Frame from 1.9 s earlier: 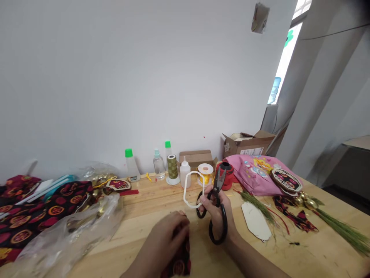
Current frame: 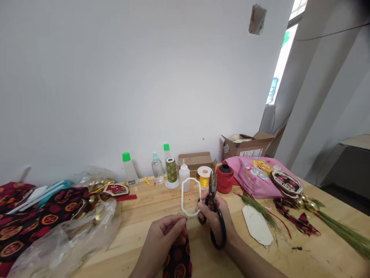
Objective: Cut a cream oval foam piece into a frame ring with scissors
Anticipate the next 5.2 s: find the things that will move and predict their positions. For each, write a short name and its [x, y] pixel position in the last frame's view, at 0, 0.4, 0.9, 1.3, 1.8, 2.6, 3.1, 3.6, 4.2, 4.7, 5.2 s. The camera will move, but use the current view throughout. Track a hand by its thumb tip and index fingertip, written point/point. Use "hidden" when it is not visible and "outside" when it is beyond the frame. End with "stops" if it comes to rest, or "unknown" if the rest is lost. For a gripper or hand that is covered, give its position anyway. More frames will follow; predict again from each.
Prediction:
cream foam frame ring: [191, 197] [185, 201] [186, 202] [186, 201] [186, 202] [189, 198] [181, 207] [178, 202] [180, 202] [178, 201] [183, 202]
black-handled scissors: [213, 207] [209, 212] [211, 211] [211, 212] [211, 214] [213, 212] [207, 216] [203, 214] [201, 212] [207, 206] [207, 205]
left hand: [186, 219]/[189, 224] [180, 212]/[184, 219] unknown
right hand: [199, 202]/[203, 200] [194, 209]/[197, 207] [195, 208]/[200, 205] [196, 207]/[200, 205] [196, 210]/[199, 208] [198, 207]/[201, 205] [191, 212]/[195, 210] [192, 217]/[192, 208] [196, 213]/[188, 205] [196, 206]/[195, 201] [194, 203]/[196, 200]

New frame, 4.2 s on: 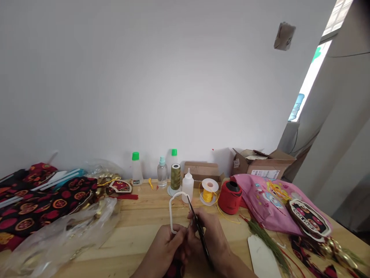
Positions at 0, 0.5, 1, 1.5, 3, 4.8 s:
cream foam frame ring: [180, 213] [178, 212] [182, 214] [181, 219] [174, 214] [168, 213]
black-handled scissors: [200, 230] [208, 226] [208, 224] [209, 225] [207, 224] [203, 230]
left hand: [189, 224]/[190, 244] [186, 222]/[190, 239] [185, 224]/[192, 248] [185, 254]/[195, 249] [185, 227]/[181, 247] [179, 224]/[174, 251]
right hand: [194, 230]/[188, 219] [196, 222]/[195, 216] [194, 218]/[196, 215] [192, 220]/[195, 217] [192, 227]/[196, 217] [201, 232]/[199, 225]

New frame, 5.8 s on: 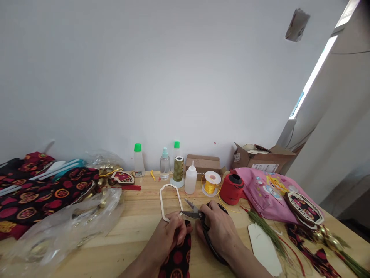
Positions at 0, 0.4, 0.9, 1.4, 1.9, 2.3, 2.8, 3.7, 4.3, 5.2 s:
cream foam frame ring: [171, 203] [169, 204] [170, 204] [169, 203] [171, 205] [172, 206] [171, 205] [183, 218] [184, 217] [175, 211]
black-handled scissors: [204, 221] [204, 222] [205, 220] [203, 221] [203, 223] [205, 221] [204, 222] [217, 213] [209, 228] [217, 216]
left hand: [184, 212]/[181, 237] [182, 213]/[180, 234] [182, 216]/[179, 240] [181, 213]/[179, 236] [183, 213]/[179, 240] [184, 216]/[177, 244] [182, 214]/[177, 244] [187, 226]/[185, 257] [194, 232]/[190, 250] [182, 226]/[173, 249]
right hand: [203, 222]/[201, 218] [201, 225]/[200, 218] [204, 220]/[203, 215] [200, 227]/[201, 221] [202, 226]/[201, 220] [204, 223]/[201, 217] [203, 226]/[202, 220] [211, 216]/[210, 212] [198, 226]/[192, 209] [209, 212]/[204, 204]

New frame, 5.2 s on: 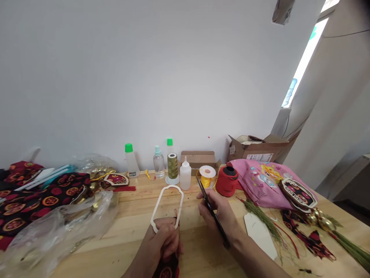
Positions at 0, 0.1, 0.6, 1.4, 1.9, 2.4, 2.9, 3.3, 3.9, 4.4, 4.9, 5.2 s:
cream foam frame ring: [168, 208] [168, 209] [179, 215] [164, 207] [162, 211] [162, 212] [162, 215] [177, 217] [182, 219] [169, 208] [172, 220] [159, 213]
black-handled scissors: [211, 210] [211, 210] [210, 210] [197, 218] [198, 218] [198, 217] [203, 211] [205, 216] [210, 212] [216, 207] [208, 215] [203, 213]
left hand: [175, 223]/[167, 246] [176, 224]/[169, 248] [191, 228]/[184, 250] [176, 209]/[177, 235] [176, 211]/[180, 236] [173, 213]/[177, 236] [180, 217]/[184, 244] [189, 221]/[195, 254] [190, 224]/[190, 256] [173, 218]/[163, 243] [188, 225]/[190, 244] [175, 211]/[178, 232]
right hand: [203, 206]/[198, 199] [201, 210]/[197, 200] [194, 208]/[196, 195] [196, 224]/[192, 216] [201, 220]/[194, 214] [202, 218]/[195, 213] [203, 210]/[201, 205] [192, 213]/[191, 199] [196, 209]/[195, 197] [205, 203]/[204, 195] [193, 212]/[194, 202] [197, 219]/[194, 204]

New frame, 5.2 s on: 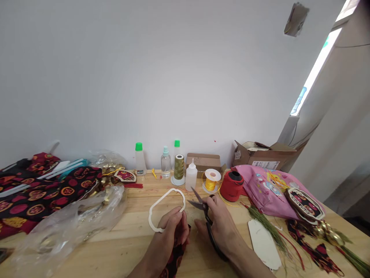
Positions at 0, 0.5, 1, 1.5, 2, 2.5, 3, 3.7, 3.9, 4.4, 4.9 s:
cream foam frame ring: [167, 210] [167, 213] [168, 218] [175, 221] [181, 221] [164, 204] [163, 209] [172, 212] [167, 209] [179, 215] [165, 205]
black-handled scissors: [208, 215] [204, 220] [212, 212] [221, 210] [214, 217] [204, 216] [205, 219] [211, 216] [208, 214] [213, 216] [204, 218]
left hand: [182, 210]/[185, 230] [180, 212]/[183, 234] [183, 216]/[183, 239] [189, 225]/[186, 247] [195, 231]/[188, 249] [180, 210]/[184, 231] [180, 213]/[177, 234] [187, 222]/[183, 245] [182, 215]/[178, 236] [197, 227]/[196, 249] [181, 213]/[183, 230]
right hand: [202, 220]/[199, 205] [204, 220]/[200, 216] [205, 212]/[201, 203] [213, 203]/[207, 195] [197, 214]/[198, 204] [199, 221]/[198, 209] [207, 221]/[202, 215] [210, 215]/[206, 208] [203, 214]/[199, 204] [195, 214]/[195, 199] [206, 223]/[199, 213]

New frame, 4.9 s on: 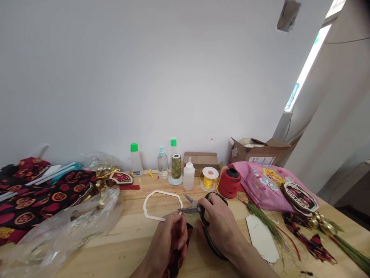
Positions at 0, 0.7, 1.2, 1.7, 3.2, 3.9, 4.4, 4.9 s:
cream foam frame ring: [163, 206] [164, 209] [163, 209] [179, 219] [178, 212] [169, 205] [169, 208] [170, 210]
black-handled scissors: [203, 216] [203, 221] [206, 217] [217, 212] [210, 217] [205, 215] stops
left hand: [180, 213]/[182, 230] [178, 213]/[176, 237] [182, 218]/[180, 243] [195, 234]/[189, 263] [193, 223]/[194, 243] [185, 217]/[183, 241] [186, 218]/[184, 239] [188, 222]/[184, 242]
right hand: [205, 222]/[198, 212] [204, 227]/[200, 221] [210, 220]/[205, 215] [216, 213]/[213, 208] [197, 212]/[195, 201] [208, 218]/[202, 210] [208, 221]/[202, 215] [209, 222]/[203, 217]

